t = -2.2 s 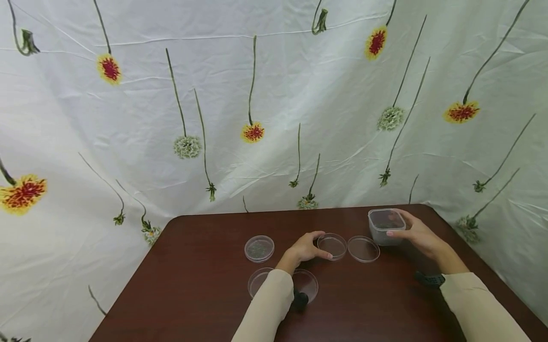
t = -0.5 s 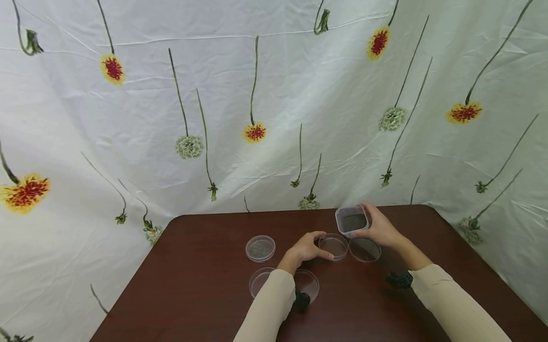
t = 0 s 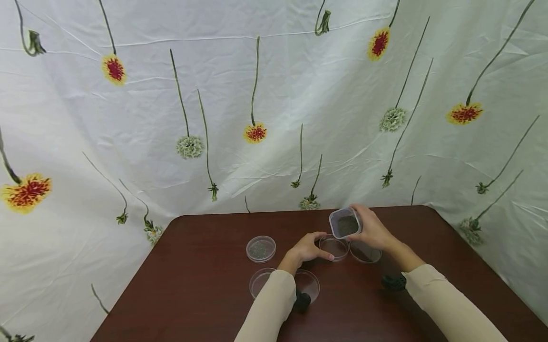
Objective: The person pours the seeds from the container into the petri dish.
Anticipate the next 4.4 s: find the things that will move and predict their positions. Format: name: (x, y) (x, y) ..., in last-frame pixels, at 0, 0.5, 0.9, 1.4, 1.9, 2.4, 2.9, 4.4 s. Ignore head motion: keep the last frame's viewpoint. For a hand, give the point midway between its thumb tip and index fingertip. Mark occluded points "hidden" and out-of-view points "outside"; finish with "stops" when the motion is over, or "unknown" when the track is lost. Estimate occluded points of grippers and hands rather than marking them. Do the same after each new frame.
square clear plastic seed container: (346, 223) (344, 224) (343, 226) (341, 228) (339, 230) stops

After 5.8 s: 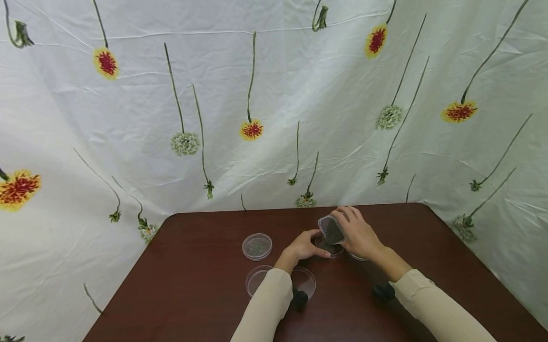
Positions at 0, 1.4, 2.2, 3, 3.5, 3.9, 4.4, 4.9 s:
square clear plastic seed container: (333, 229) (342, 220) (341, 221) (359, 218) (378, 212) (391, 212) (404, 217) (406, 232)
right hand: (325, 227) (332, 217) (334, 213) (350, 211) (369, 206) (383, 205) (394, 210) (398, 226)

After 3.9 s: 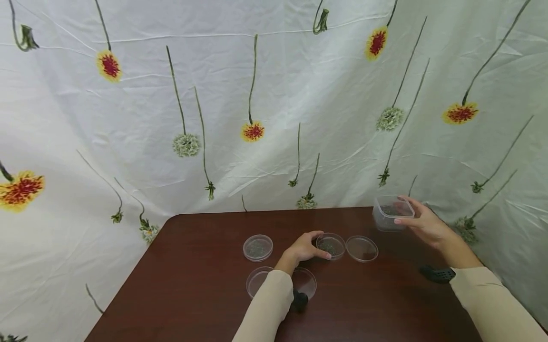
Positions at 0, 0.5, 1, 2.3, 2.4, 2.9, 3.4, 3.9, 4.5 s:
square clear plastic seed container: (392, 214) (405, 219) (408, 233) stops
right hand: (384, 207) (395, 212) (399, 227) (403, 204) (401, 202) (375, 202) (351, 222) (350, 243) (350, 250)

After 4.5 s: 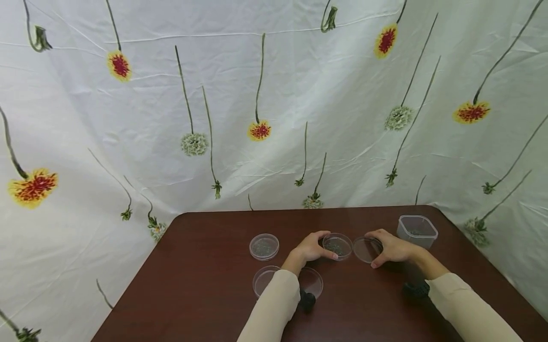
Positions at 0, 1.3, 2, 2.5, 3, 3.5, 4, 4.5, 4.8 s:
clear round petri dish lid: (368, 249) (367, 241) (363, 237) (361, 234) (356, 234) (345, 236) (339, 241) stops
right hand: (356, 250) (353, 238) (346, 234) (341, 233) (337, 232) (331, 237) (328, 241) stops

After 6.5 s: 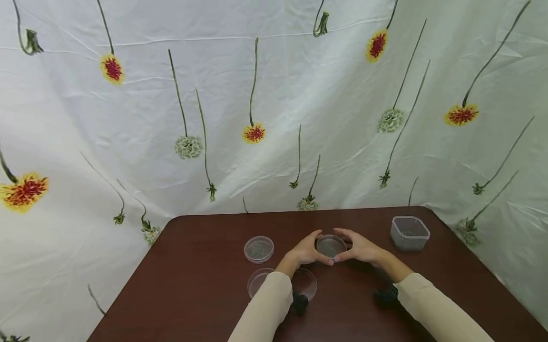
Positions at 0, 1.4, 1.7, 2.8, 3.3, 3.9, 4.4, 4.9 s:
left hand: (316, 244) (276, 238) (259, 251) (246, 282) stops
right hand: (323, 241) (354, 225) (367, 221) (397, 214) (402, 211) (405, 218) (401, 229) (400, 230)

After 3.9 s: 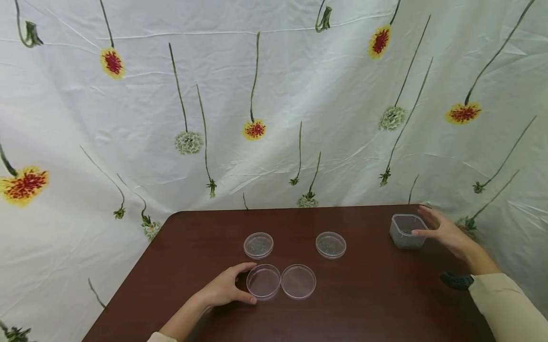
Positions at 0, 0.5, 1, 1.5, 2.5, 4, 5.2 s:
square clear plastic seed container: (408, 232) (409, 232) (410, 232) (411, 230) (398, 227) (354, 229) (313, 234)
right hand: (405, 217) (401, 227) (399, 228) (401, 226) (387, 222) (343, 226) (302, 233)

